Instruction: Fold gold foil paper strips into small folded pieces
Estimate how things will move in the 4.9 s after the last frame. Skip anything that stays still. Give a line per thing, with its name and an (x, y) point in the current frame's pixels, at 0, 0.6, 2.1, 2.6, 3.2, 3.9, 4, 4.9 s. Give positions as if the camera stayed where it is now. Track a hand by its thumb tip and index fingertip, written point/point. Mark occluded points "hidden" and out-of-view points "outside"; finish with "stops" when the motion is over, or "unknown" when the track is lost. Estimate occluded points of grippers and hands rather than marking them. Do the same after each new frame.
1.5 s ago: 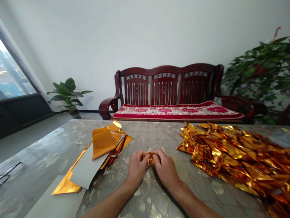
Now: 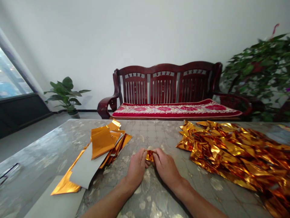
small folded gold foil ingot: (150, 156) (150, 154) (151, 153) (150, 152) (150, 154) (142, 145) (142, 144) (148, 147)
left hand: (148, 151)/(151, 155) (145, 152)/(145, 147) (148, 152)/(148, 153) (148, 151)/(149, 152) (149, 154)/(150, 155) (140, 145)/(138, 144) (140, 146)/(139, 144) (146, 149)/(143, 148)
right hand: (155, 152)/(151, 156) (159, 148)/(154, 148) (156, 148)/(152, 147) (155, 150)/(153, 152) (154, 154)/(154, 157) (157, 145)/(153, 143) stops

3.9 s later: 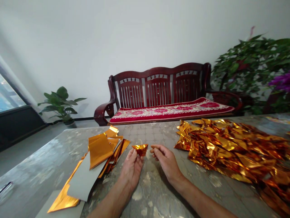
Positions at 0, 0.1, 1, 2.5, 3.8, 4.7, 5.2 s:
small folded gold foil ingot: (140, 150) (141, 149) (146, 151) (148, 161) (150, 155) (146, 152) (150, 150)
left hand: (138, 149)/(136, 148) (139, 151)/(137, 149) (144, 153)/(142, 152) (146, 157)/(147, 159) (144, 155)/(148, 153) (143, 151)/(145, 149) (144, 150)/(140, 145)
right hand: (155, 148)/(151, 146) (154, 148)/(150, 146) (154, 149)/(151, 148) (153, 157)/(151, 161) (154, 153)/(151, 153) (157, 151)/(153, 147) (161, 153)/(154, 153)

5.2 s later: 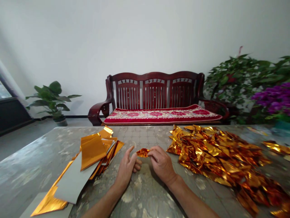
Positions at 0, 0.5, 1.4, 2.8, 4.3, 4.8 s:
gold foil sheet with grey back: (92, 150) (92, 150) (87, 144) (149, 146) (143, 154) (143, 155)
left hand: (137, 152)/(134, 147) (134, 155)/(131, 148) (107, 147)/(107, 144) (136, 160)/(134, 145) (138, 161)/(135, 165) (138, 161)/(135, 165)
right hand: (153, 155)/(147, 156) (189, 133)/(186, 130) (160, 145)/(157, 146) (158, 150)/(157, 148) (152, 159)/(154, 163) (152, 159)/(155, 163)

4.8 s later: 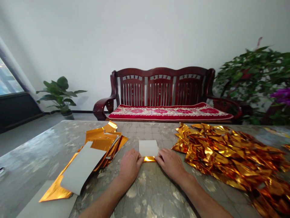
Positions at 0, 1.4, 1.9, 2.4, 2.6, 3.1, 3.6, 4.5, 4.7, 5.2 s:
gold foil sheet with grey back: (149, 151) (148, 150) (148, 152) (141, 157) (142, 156) (148, 157) (148, 150) stops
left hand: (142, 157)/(140, 161) (146, 168)/(148, 166) (142, 171)/(144, 170) (149, 177)/(155, 174) (152, 173)/(156, 173) (145, 157)/(148, 157) (148, 160)/(149, 159) (143, 156)/(144, 158) (143, 156)/(145, 157) (142, 157)/(142, 157)
right hand: (157, 155)/(160, 160) (151, 158)/(155, 150) (162, 155)/(160, 151) (157, 154)/(158, 153) (157, 152)/(157, 153) (151, 160)/(149, 157) (153, 158)/(155, 161) (156, 155)/(155, 158) (156, 155)/(156, 158) (155, 155)/(155, 155)

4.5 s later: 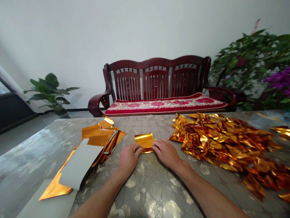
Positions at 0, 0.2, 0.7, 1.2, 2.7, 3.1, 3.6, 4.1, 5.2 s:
gold foil sheet with grey back: (145, 143) (145, 143) (144, 143) (144, 143) (141, 149) (144, 160) (140, 167) (148, 143) (146, 146)
left hand: (141, 148)/(142, 150) (141, 149)/(142, 149) (140, 150)/(140, 149) (141, 151)/(144, 150) (149, 165)/(150, 162) (141, 149)/(143, 142) (142, 151)/(139, 152) (141, 147)/(144, 144) (140, 149)/(141, 153)
right hand: (153, 146)/(153, 149) (153, 146)/(154, 150) (153, 147)/(152, 147) (153, 146)/(154, 146) (151, 149)/(153, 146) (147, 155)/(149, 154) (146, 159)/(149, 156) (155, 145)/(153, 146) (152, 147)/(153, 150)

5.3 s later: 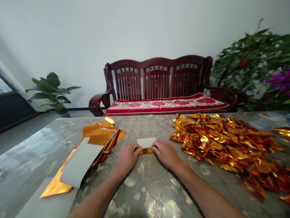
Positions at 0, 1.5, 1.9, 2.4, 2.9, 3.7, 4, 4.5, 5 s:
gold foil sheet with grey back: (147, 146) (146, 146) (147, 146) (149, 151) (149, 155) (152, 155) (152, 154) (152, 150) (150, 148)
left hand: (140, 148)/(141, 152) (144, 160)/(146, 157) (140, 163)/(142, 160) (140, 150)/(142, 144) (138, 148)/(143, 145) (146, 155)/(149, 155) (149, 161)/(148, 156) (147, 153)/(147, 155) (144, 148)/(144, 152)
right hand: (153, 147)/(153, 149) (152, 148)/(152, 143) (158, 148)/(155, 143) (155, 154)/(149, 156) (154, 153)/(145, 153) (156, 150)/(150, 151) (163, 160)/(154, 153) (161, 158)/(156, 150) (159, 145)/(160, 147)

